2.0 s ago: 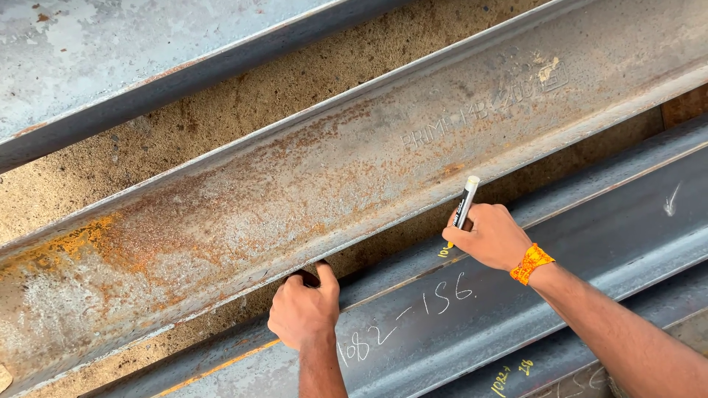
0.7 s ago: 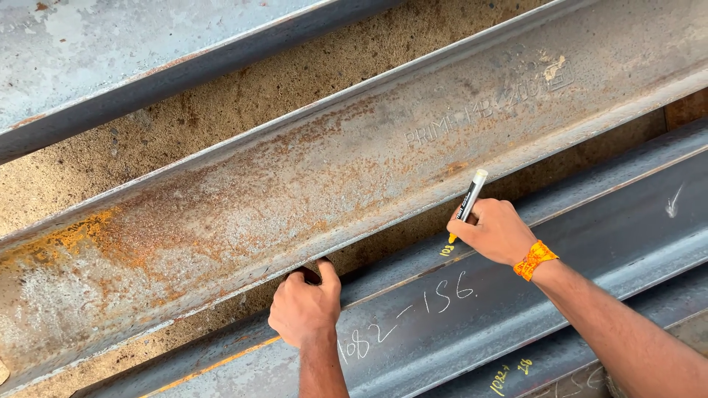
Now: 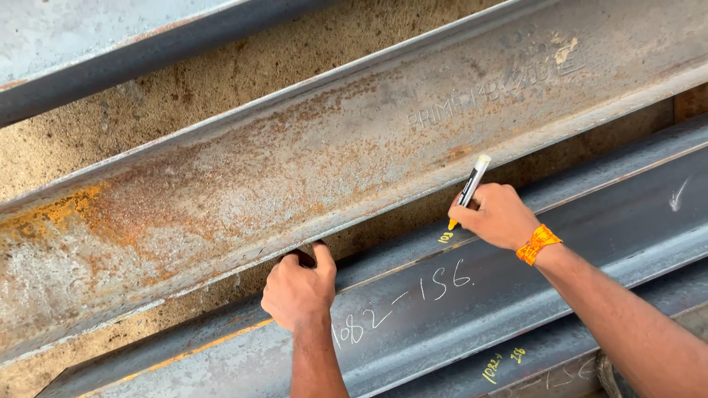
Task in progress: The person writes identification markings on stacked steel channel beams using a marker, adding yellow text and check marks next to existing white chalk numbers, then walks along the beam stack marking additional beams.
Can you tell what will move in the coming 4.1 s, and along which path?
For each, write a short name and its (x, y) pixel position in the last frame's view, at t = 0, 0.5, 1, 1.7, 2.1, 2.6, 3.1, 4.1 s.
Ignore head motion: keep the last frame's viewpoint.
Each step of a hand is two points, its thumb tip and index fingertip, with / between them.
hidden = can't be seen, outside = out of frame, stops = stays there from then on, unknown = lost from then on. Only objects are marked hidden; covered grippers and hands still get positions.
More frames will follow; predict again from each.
yellow paint marker with black and white barrel: (468, 190) (469, 191) (474, 193) (474, 198) (473, 197) (475, 197) (478, 196) (474, 227)
left hand: (316, 246)/(305, 272) (316, 247)/(304, 272) (319, 246)/(305, 270) (327, 252)/(314, 276) stops
right hand: (455, 209)/(460, 213) (455, 210)/(459, 213) (458, 212)/(460, 216) (462, 215)/(464, 219) (461, 215)/(464, 219) (462, 217)/(467, 220) (464, 213)/(467, 217) (462, 234)/(456, 223)

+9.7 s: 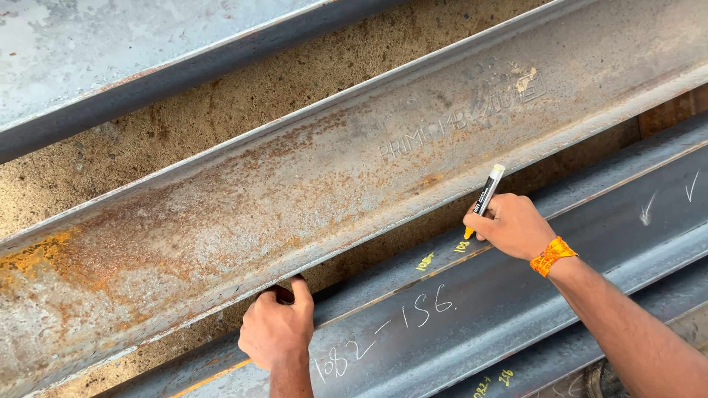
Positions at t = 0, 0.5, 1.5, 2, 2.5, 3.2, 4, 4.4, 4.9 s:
left hand: (295, 281)/(286, 302) (291, 281)/(278, 299) (291, 284)/(281, 305) (290, 284)/(283, 307) (285, 286)/(275, 307) stops
right hand: (468, 218)/(470, 224) (465, 220)/(468, 224) (466, 223)/(471, 226) (468, 216)/(471, 221) (471, 217)/(472, 222) (472, 215)/(475, 223) (471, 214)/(480, 225) stops

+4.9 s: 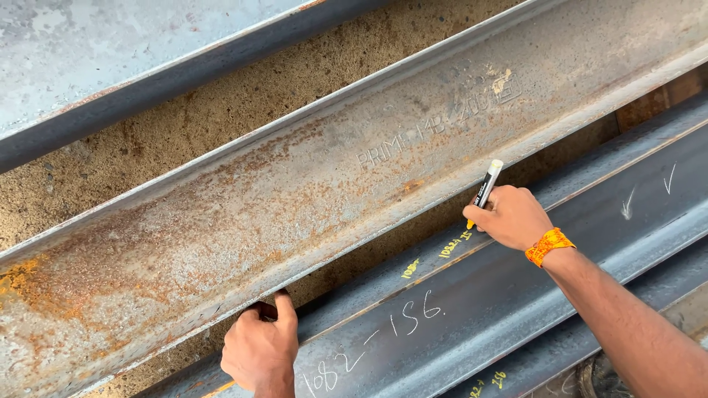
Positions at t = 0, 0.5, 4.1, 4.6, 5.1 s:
yellow paint marker with black and white barrel: (483, 193) (487, 195) outside outside outside
right hand: (468, 210)/(480, 221) (472, 211)/(481, 219) outside/(672, 375) outside outside

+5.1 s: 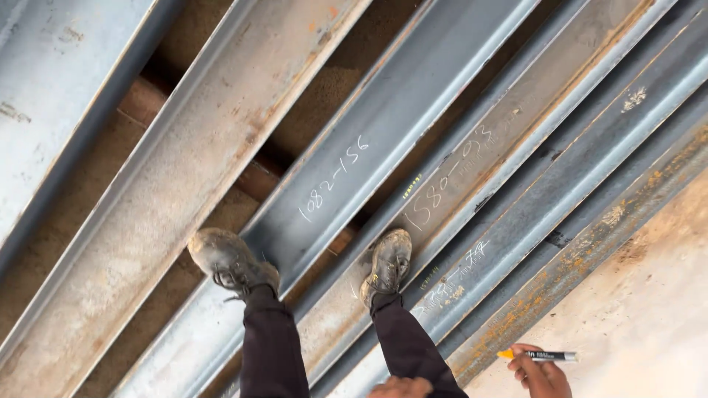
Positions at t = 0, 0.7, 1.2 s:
yellow paint marker with black and white barrel: (538, 355) (471, 251) (472, 278)
left hand: (429, 382)/(421, 378) (481, 365)/(469, 354) (428, 362)/(407, 342)
right hand: (521, 353)/(512, 349) (447, 256)/(441, 247) (452, 279)/(444, 272)

